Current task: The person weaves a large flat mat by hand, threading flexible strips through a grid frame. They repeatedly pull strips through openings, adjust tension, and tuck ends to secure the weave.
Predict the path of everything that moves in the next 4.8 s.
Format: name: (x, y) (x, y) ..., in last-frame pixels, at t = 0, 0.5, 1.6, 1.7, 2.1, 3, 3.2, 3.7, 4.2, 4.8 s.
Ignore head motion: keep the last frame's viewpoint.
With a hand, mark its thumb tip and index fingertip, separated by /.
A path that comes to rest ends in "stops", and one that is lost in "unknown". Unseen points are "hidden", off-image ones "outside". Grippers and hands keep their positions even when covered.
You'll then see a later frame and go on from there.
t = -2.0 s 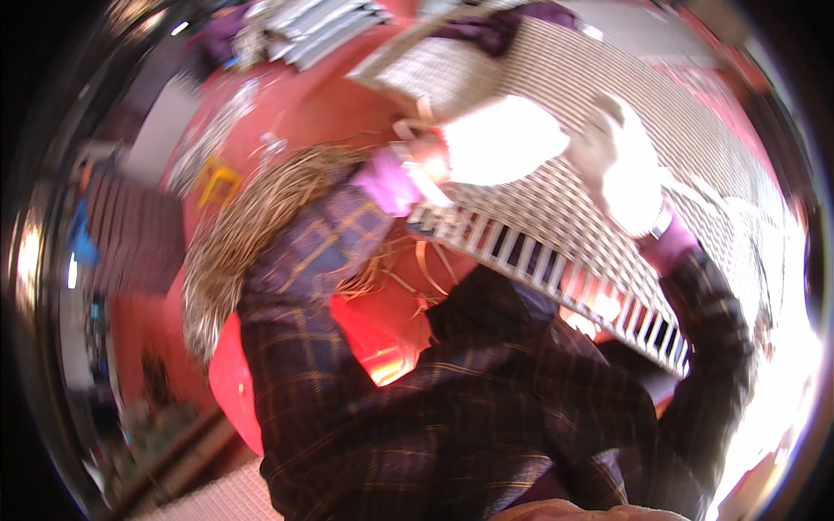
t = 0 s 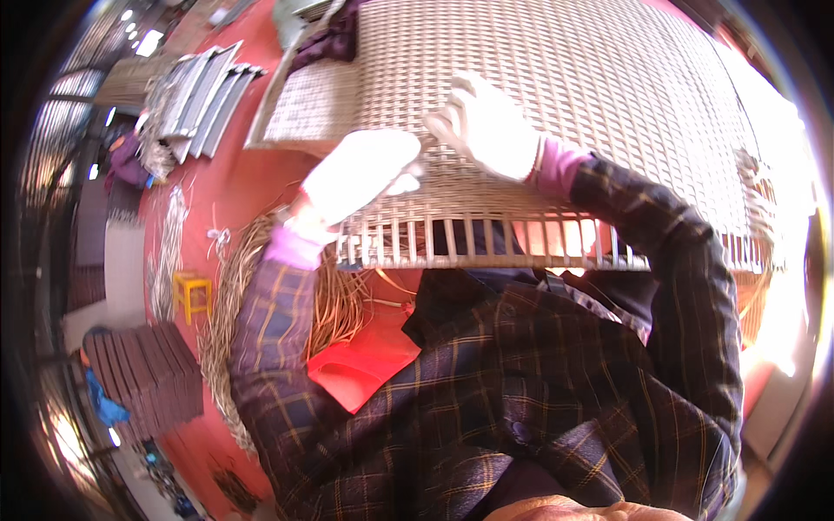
thin tan wicker strips: (425, 141) (408, 142) (388, 174) (389, 172) (384, 180) (354, 185) (341, 210) (340, 235) (359, 231) (360, 233)
left hand: (391, 151)/(412, 143) (402, 171)/(411, 176) (371, 193)/(384, 185) (374, 194)/(384, 184) (359, 194)/(369, 174) (335, 202)/(337, 182) (312, 226)/(329, 201) (330, 247)/(334, 235) (349, 238)/(348, 233) (350, 237)/(353, 227)
right hand: (458, 132)/(438, 113) (445, 138)/(423, 124) (408, 158)/(401, 175) (409, 166)/(403, 178) (415, 169)/(412, 184) (370, 177)/(383, 192) (347, 195)/(361, 209) (363, 223)/(364, 222) (377, 234)/(390, 234) (375, 236)/(383, 240)

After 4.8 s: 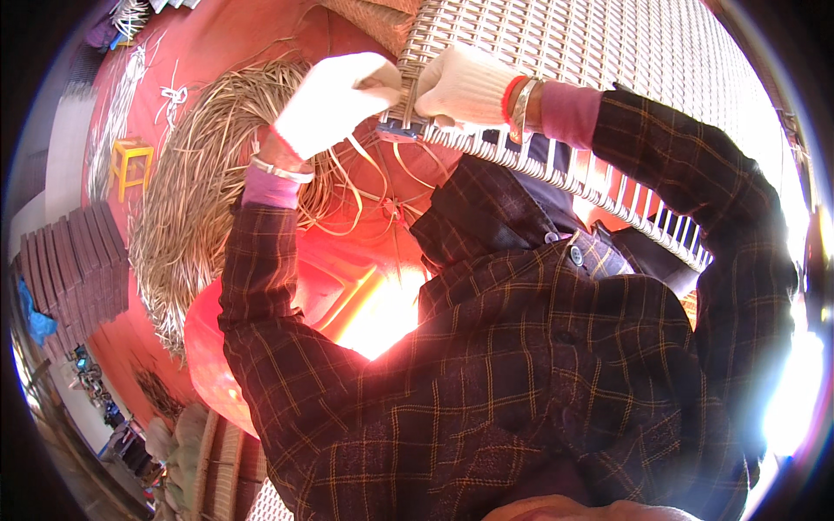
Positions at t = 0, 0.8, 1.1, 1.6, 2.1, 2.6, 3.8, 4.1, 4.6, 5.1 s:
thin tan wicker strips: (401, 96) (375, 98) (372, 109) (356, 101) (353, 97) (473, 92) (488, 102) (490, 107) (538, 112) (534, 120)
left hand: (387, 97)/(393, 86) (370, 93)/(374, 91) (368, 96)/(376, 99) (336, 101)/(336, 103) (334, 100)/(339, 98) (438, 92)/(451, 84) (474, 121)/(487, 107) (467, 129)/(470, 119) (494, 129)/(518, 111) (515, 147)/(526, 136)
right hand: (423, 105)/(426, 114) (414, 102)/(419, 99) (413, 102)/(425, 101) (409, 112)/(421, 114) (398, 104)/(412, 110) (491, 98)/(488, 110) (526, 117)/(508, 116) (514, 136)/(490, 135) (552, 129)/(537, 141) (538, 157)/(528, 160)

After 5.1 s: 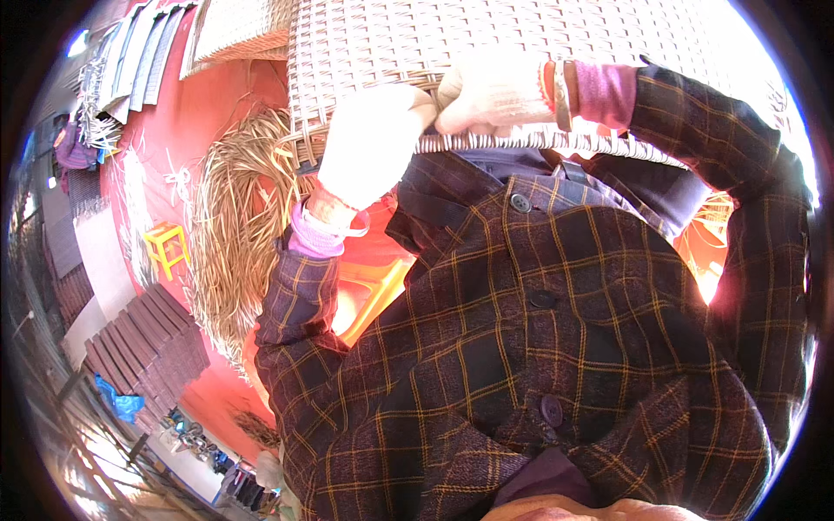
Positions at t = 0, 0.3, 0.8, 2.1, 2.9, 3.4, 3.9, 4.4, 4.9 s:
thin tan wicker strips: (430, 89) (479, 87) (480, 90) (495, 97) (504, 109) (514, 107) (511, 108) (495, 127) (496, 169)
left hand: (422, 124)/(430, 108) (445, 119)/(452, 85) (469, 116)/(474, 107) (485, 114)/(472, 116) (435, 101)/(429, 87) (423, 94)/(420, 83) (441, 92)/(438, 75) outside outside
right hand: (448, 123)/(449, 127) (494, 96)/(508, 120) (506, 124)/(498, 120) (507, 116)/(503, 133) (567, 133)/(569, 126) (535, 150)/(549, 142) (568, 145)/(580, 145) (558, 166)/(571, 161) (573, 198)/(568, 190)

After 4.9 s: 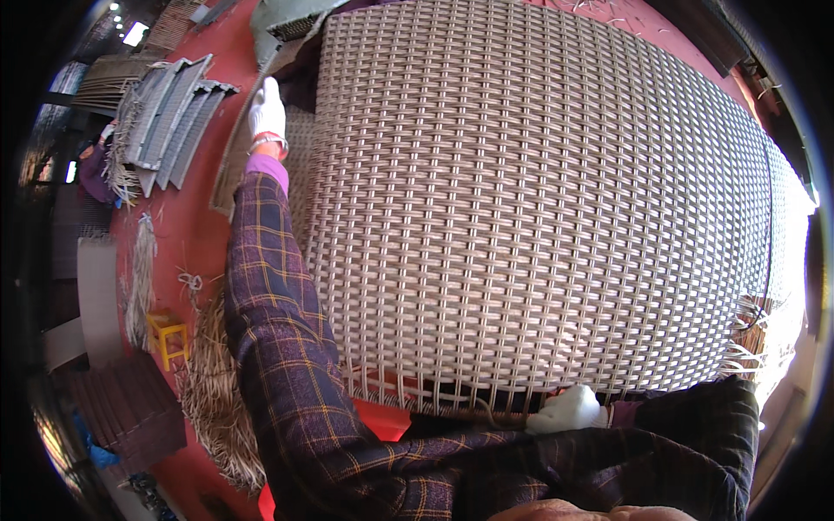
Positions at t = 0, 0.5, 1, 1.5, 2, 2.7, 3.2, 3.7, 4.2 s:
thin tan wicker strips: (480, 406) (482, 412) (490, 413) (487, 409) (483, 405) (521, 391) (536, 397) (522, 390) (493, 373)
left hand: (269, 76)/(272, 88) (319, 24)/(311, 49) (326, 22)/(296, 40) (317, 27)/(317, 40) (323, 41)/(311, 53) (491, 402)/(506, 388) (516, 403)/(530, 389) (485, 411)/(503, 396) (463, 405)/(482, 389)
right hand: (535, 432)/(533, 425) (543, 436)/(531, 428) (549, 429)/(539, 421) (550, 428)/(542, 420) (541, 432)/(535, 424) (538, 411)/(534, 401) (545, 411)/(545, 404) (542, 401)/(538, 388) (515, 396)/(508, 383)

